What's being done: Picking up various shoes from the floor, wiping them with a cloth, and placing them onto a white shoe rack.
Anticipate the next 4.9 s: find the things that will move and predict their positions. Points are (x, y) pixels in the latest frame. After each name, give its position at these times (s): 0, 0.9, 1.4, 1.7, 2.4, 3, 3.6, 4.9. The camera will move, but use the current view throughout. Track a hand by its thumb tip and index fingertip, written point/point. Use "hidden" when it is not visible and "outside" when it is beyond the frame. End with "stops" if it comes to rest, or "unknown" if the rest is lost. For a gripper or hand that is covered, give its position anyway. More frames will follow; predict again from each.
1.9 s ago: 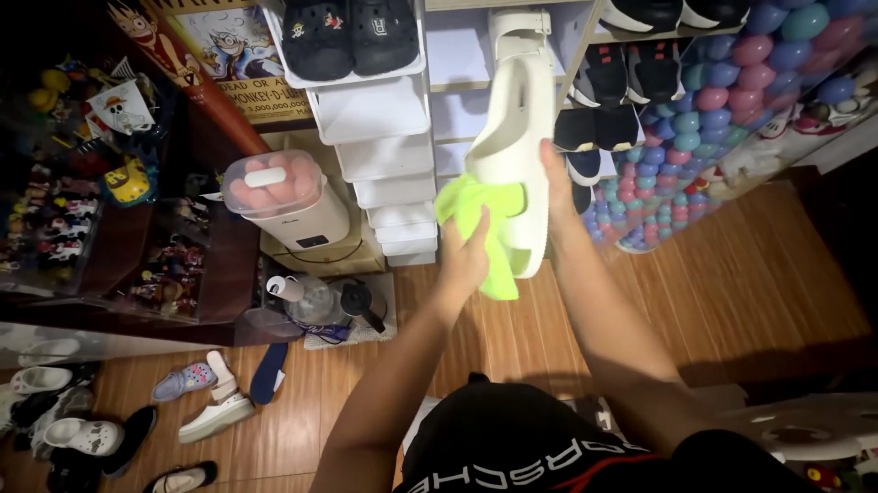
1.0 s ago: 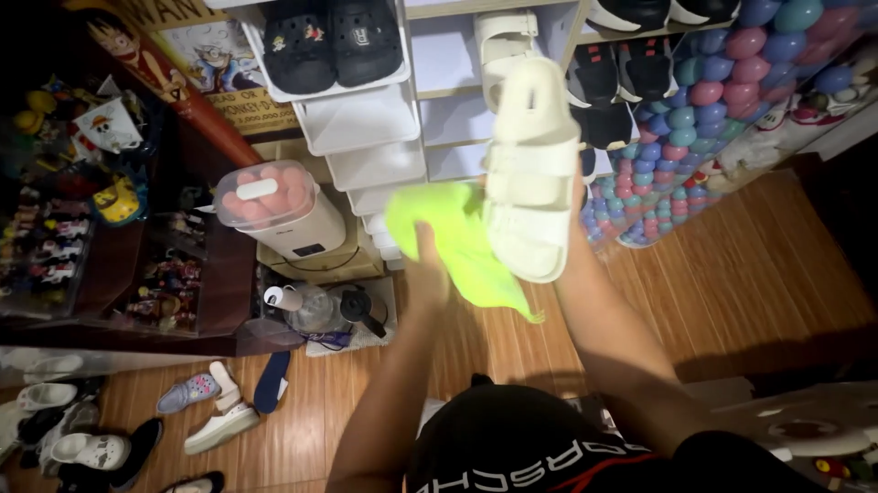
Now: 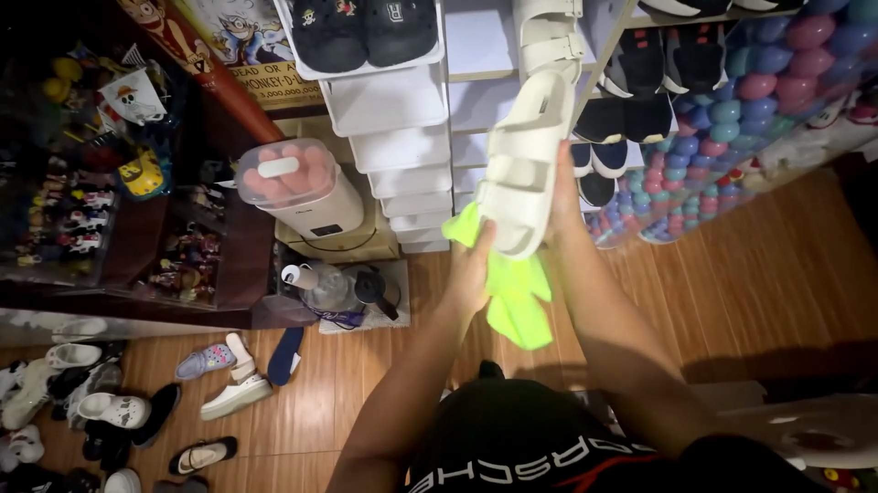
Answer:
cream two-strap sandal: (525, 167) (417, 234) (414, 260) (412, 248) (404, 223) (404, 216) stops
neon green cloth: (510, 285) (392, 327) (393, 321) (405, 316) (399, 320) (398, 323) (399, 321) (402, 311)
left hand: (487, 224)/(488, 211) (378, 289)/(389, 294) (379, 298)/(389, 297) (391, 295)/(398, 291) (384, 301)/(392, 297) (383, 303)/(390, 300) (384, 303)/(392, 300) (390, 302)/(397, 287)
right hand: (570, 144)/(530, 130) (436, 277)/(435, 273) (433, 288)/(432, 289) (431, 266)/(430, 261) (419, 229)/(420, 227) (417, 224)/(426, 212) (416, 222)/(426, 216) (550, 128)/(532, 135)

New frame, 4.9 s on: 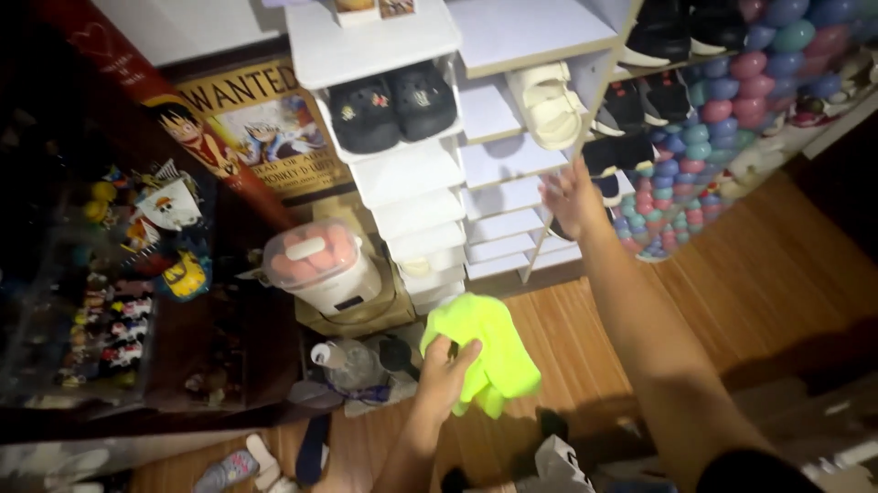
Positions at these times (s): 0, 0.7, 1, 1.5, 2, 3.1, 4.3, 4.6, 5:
cream two-strap sandal: (547, 103) (602, 223) (651, 243) (642, 233) hidden (635, 262) (641, 220) (646, 210) (624, 163)
neon green cloth: (487, 349) (586, 219) (611, 271) (591, 256) (597, 286) (601, 260) (606, 192) (600, 194) (604, 213)
left hand: (475, 342)/(475, 327) (617, 210)/(592, 194) (619, 201)/(610, 215) (600, 221)/(583, 208) (585, 202)/(570, 188) (602, 258)/(601, 236) (573, 202)/(579, 189) (586, 229)/(583, 227) (636, 224)/(621, 211)
right hand: (582, 157)/(560, 168) (614, 263)/(603, 229) (668, 252)/(625, 245) (650, 258)/(627, 215) (626, 310)/(624, 235) (657, 253)/(610, 246) (682, 198)/(645, 184) (676, 198)/(633, 181) (648, 209)/(617, 179)

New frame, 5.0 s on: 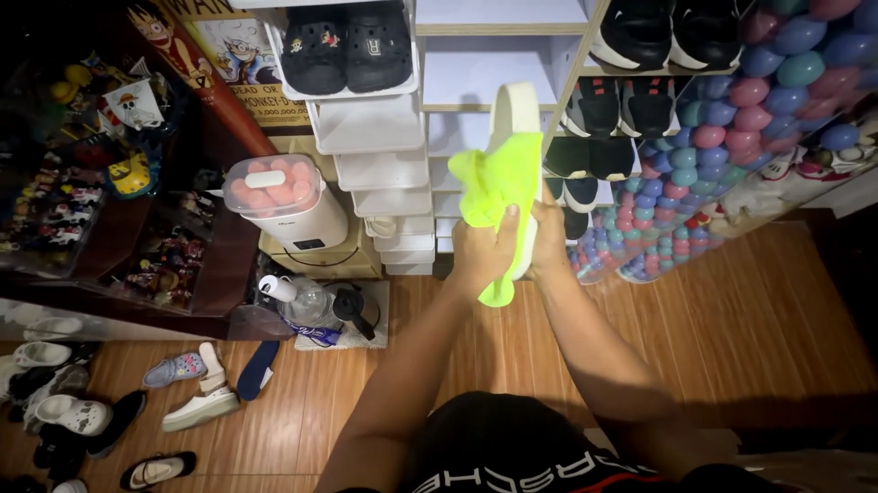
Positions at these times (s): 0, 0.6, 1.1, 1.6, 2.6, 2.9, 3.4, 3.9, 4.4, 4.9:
cream two-strap sandal: (520, 144) (525, 133) (547, 148) (546, 149) (577, 190) (557, 226) (572, 223) (540, 212) (410, 246) (405, 266)
neon green cloth: (499, 194) (507, 209) (500, 216) (527, 259) (480, 262) (482, 217) (536, 15) (528, 41) (528, 41) hidden
left hand: (515, 210)/(509, 194) (533, 219)/(526, 193) (497, 243)/(496, 223) (535, 257)/(525, 228) (510, 273)/(485, 279) (474, 186)/(476, 159) outside (473, 122)/(458, 91) (400, 293)/(406, 285) (398, 302)/(399, 293)
right hand: (531, 196)/(518, 161) (546, 192)/(514, 176) (565, 178)/(523, 158) (566, 188)/(548, 153) (598, 204)/(572, 190) (580, 233)/(557, 220) (599, 227)/(572, 221) (574, 220)/(543, 206) (452, 245)/(422, 243) (423, 297)/(424, 294)

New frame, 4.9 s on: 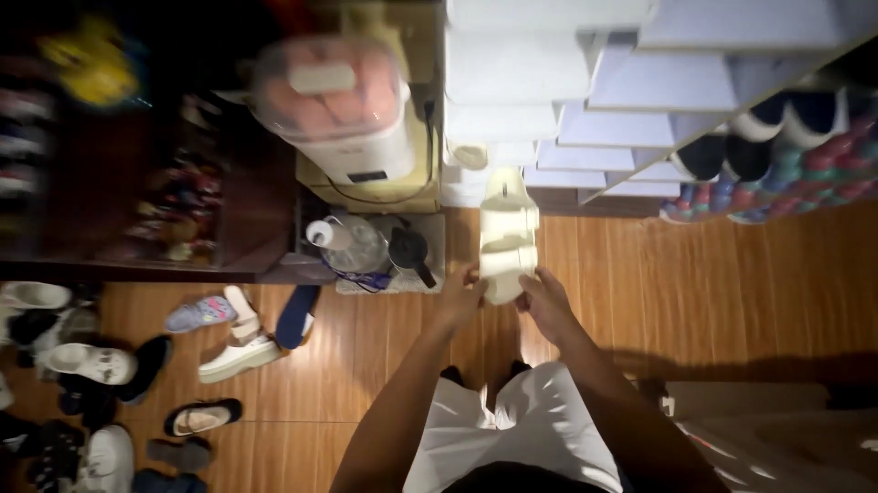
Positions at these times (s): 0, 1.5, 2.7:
cream two-strap sandal: (508, 236) (503, 174) (471, 161)
left hand: (487, 280)/(484, 265) (459, 274)/(462, 264) (408, 321)/(409, 311)
right hand: (523, 275)/(519, 268) (497, 191)/(529, 168) (456, 263)/(461, 247)

